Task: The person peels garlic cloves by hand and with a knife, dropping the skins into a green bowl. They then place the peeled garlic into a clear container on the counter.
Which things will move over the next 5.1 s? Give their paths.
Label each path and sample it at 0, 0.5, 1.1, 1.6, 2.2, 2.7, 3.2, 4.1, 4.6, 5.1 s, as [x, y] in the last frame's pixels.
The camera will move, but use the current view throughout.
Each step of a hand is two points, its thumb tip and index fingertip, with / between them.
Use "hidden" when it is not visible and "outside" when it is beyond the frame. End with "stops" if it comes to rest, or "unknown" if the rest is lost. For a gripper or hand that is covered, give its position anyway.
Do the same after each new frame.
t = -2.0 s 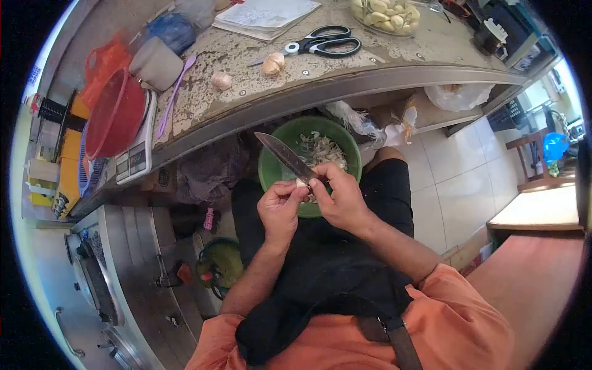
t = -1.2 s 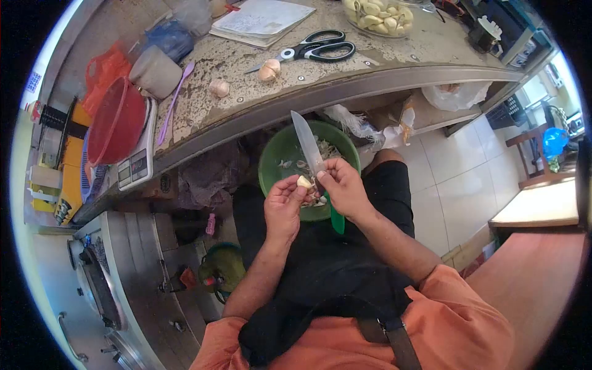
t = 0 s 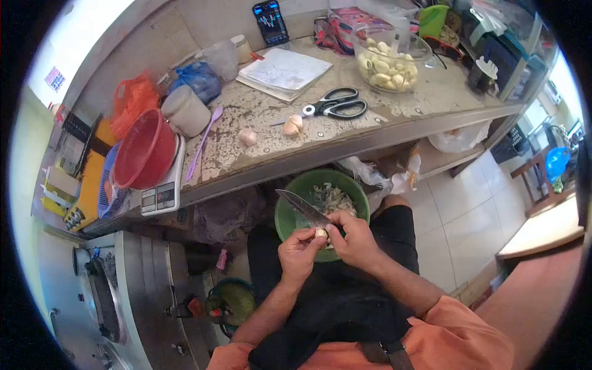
green-handled kitchen knife: [313, 214] [324, 206] [323, 207] [317, 212] [320, 210] [322, 206] [317, 215] [321, 209] [335, 205] [334, 207]
left hand: [320, 239]/[316, 228] [314, 234]/[312, 223] [317, 237]/[314, 226] [315, 237]/[311, 226] [317, 234]/[313, 225] [315, 234]/[311, 223] [322, 237]/[316, 227] [323, 238]/[321, 229] [308, 230]/[311, 218] [309, 230]/[313, 219]
right hand: [331, 226]/[331, 218] [331, 221]/[329, 217] [331, 221]/[330, 217] [332, 226]/[332, 220] [334, 226]/[334, 220] [335, 222]/[335, 216] [333, 229]/[334, 221] [333, 225]/[335, 217] [339, 216]/[337, 213] [343, 220]/[343, 209]

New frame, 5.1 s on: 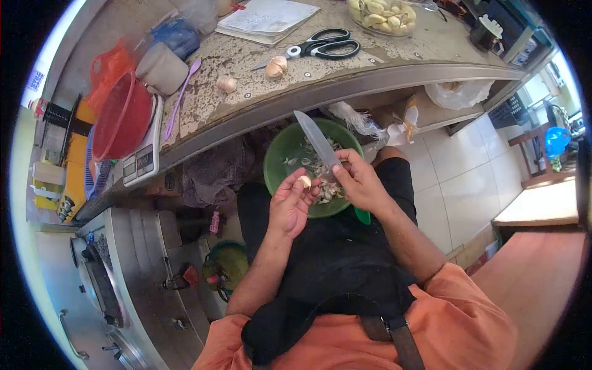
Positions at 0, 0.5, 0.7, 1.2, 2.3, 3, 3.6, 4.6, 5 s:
green-handled kitchen knife: [327, 155] [337, 153] [328, 159] [320, 156] [343, 165] [340, 166] [338, 168] [346, 175] [340, 174]
garlic clove: [304, 181] [308, 182] [308, 181] [315, 184] [299, 136] hidden hidden hidden hidden
left hand: [299, 183]/[303, 170] [300, 185]/[301, 173] [301, 185]/[302, 173] [310, 185]/[311, 175] [291, 139]/[292, 125] [416, 51]/[410, 28] [306, 198]/[305, 197] [309, 190]/[312, 182] [314, 198]/[308, 182]
right hand: [337, 170]/[336, 158] [345, 174]/[346, 156] [346, 176]/[344, 163] [323, 185]/[324, 178] [338, 180]/[336, 170] [338, 183]/[336, 172] [340, 182]/[343, 165] [347, 188]/[348, 169] [342, 187]/[345, 169]

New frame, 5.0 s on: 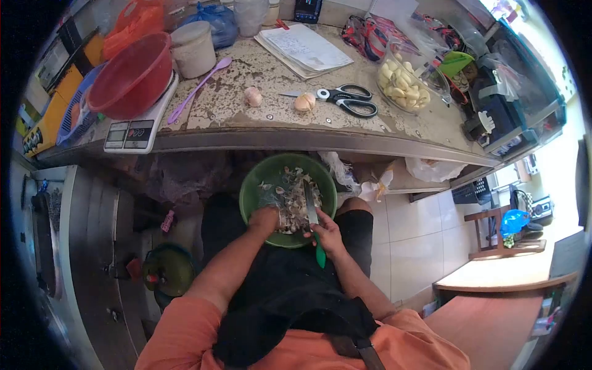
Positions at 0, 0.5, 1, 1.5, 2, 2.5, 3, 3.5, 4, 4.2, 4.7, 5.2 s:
green-handled kitchen knife: [313, 214] [313, 213] [314, 212] [318, 214] [321, 201] [319, 203] [314, 196] [326, 197] [320, 196] [316, 201] [304, 198] [306, 196]
garlic clove: hidden hidden hidden hidden [281, 205] [304, 217] [299, 210] [307, 208] [301, 210] [296, 206] [302, 215] [307, 218]
left hand: [279, 228]/[276, 212] [274, 218]/[275, 216] [269, 221]/[270, 218] [274, 220]/[275, 212] [280, 212]/[280, 195] [295, 219]/[296, 210] [299, 218]/[295, 205] [303, 218]/[301, 200] [302, 216]/[301, 199] [295, 210]/[294, 198] [298, 215]/[299, 210] [308, 223]/[308, 212]
right hand: [312, 226]/[317, 210] [313, 227]/[317, 210] [315, 228]/[318, 210] [319, 225]/[323, 209] [323, 217]/[318, 213] [317, 217]/[319, 196] [309, 215]/[307, 212] [310, 215]/[311, 207] [311, 213]/[307, 204] [321, 216]/[319, 200] [319, 217]/[319, 209] [320, 218]/[321, 210]

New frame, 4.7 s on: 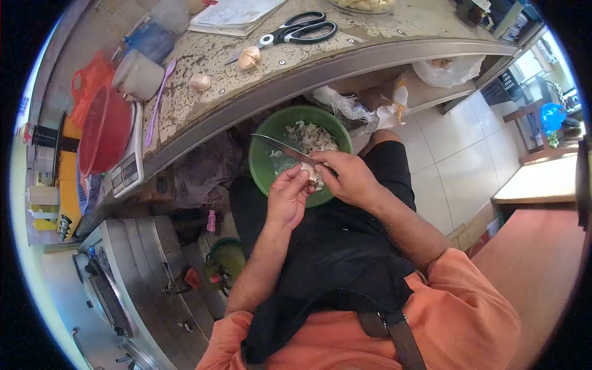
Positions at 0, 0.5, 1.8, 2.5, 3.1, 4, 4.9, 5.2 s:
green-handled kitchen knife: [296, 154] [299, 151] [314, 147] [313, 149] [315, 148] [325, 147] [302, 153] [302, 153]
garlic clove: [307, 171] [313, 173] [311, 170] [306, 169] [293, 168] [289, 166] [301, 169] [304, 171]
left hand: [302, 173]/[303, 167] [315, 178]/[312, 166] [305, 175]/[304, 165] [298, 169]/[306, 162] [285, 172]/[293, 163] [285, 169]/[289, 159] [296, 171]/[297, 161] [307, 176]/[301, 166]
right hand: [321, 168]/[317, 159] [323, 169]/[321, 160] [322, 162]/[322, 160] [317, 160]/[316, 160] [319, 160]/[318, 160] [331, 163]/[333, 145] [316, 168]/[316, 164] [314, 167]/[316, 164]

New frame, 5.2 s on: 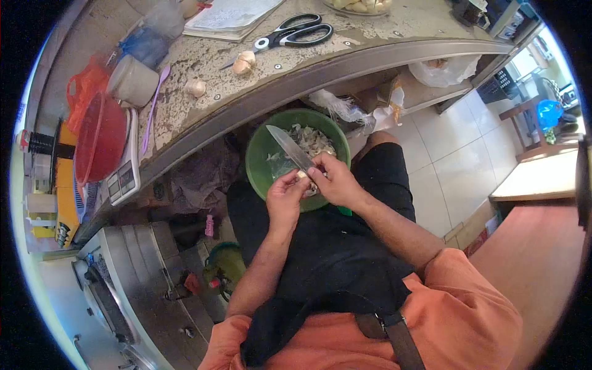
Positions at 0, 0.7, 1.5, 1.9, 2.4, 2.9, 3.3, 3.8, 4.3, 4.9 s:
green-handled kitchen knife: [299, 157] [302, 153] [307, 149] [300, 155] [298, 158] [303, 152] [303, 152] [322, 145] [333, 161] [332, 158]
garlic clove: [302, 176] [304, 176] [299, 173] [303, 173] [303, 175] [306, 176] [305, 175] [294, 175] outside hidden
left hand: [305, 180]/[299, 171] [305, 182]/[302, 170] [294, 175]/[294, 169] [300, 177]/[296, 172] [302, 178]/[295, 172] [304, 181]/[299, 173] [301, 178]/[298, 169] [291, 179]/[285, 165] outside [341, 132]/[346, 129]
right hand: [312, 172]/[314, 168] [311, 167]/[313, 166] [315, 164]/[318, 161] [316, 168]/[317, 161] [316, 171]/[317, 164] [317, 169]/[319, 163] [316, 168]/[320, 162] [329, 158]/[331, 154] [333, 168]/[339, 151] [327, 169]/[330, 155]

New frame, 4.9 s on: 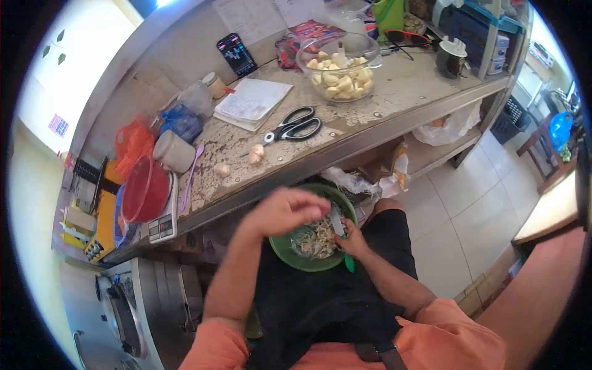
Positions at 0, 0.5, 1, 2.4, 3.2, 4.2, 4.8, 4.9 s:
green-handled kitchen knife: [339, 226] [338, 226] [338, 229] [339, 230] [338, 227] [339, 228] [309, 227] [309, 226]
left hand: [319, 211]/[326, 208] [304, 251]/[306, 249] [307, 245]/[309, 243] [310, 245]/[310, 235] [313, 248]/[316, 241] [311, 246]/[314, 237] [299, 242]/[296, 231] [301, 243]/[300, 234]
right hand: [333, 235]/[337, 223] [332, 235]/[338, 224] [332, 236]/[338, 225] [333, 235]/[338, 224] [333, 236]/[339, 225] [334, 236]/[340, 224] [316, 245]/[318, 236] [314, 245]/[315, 233]

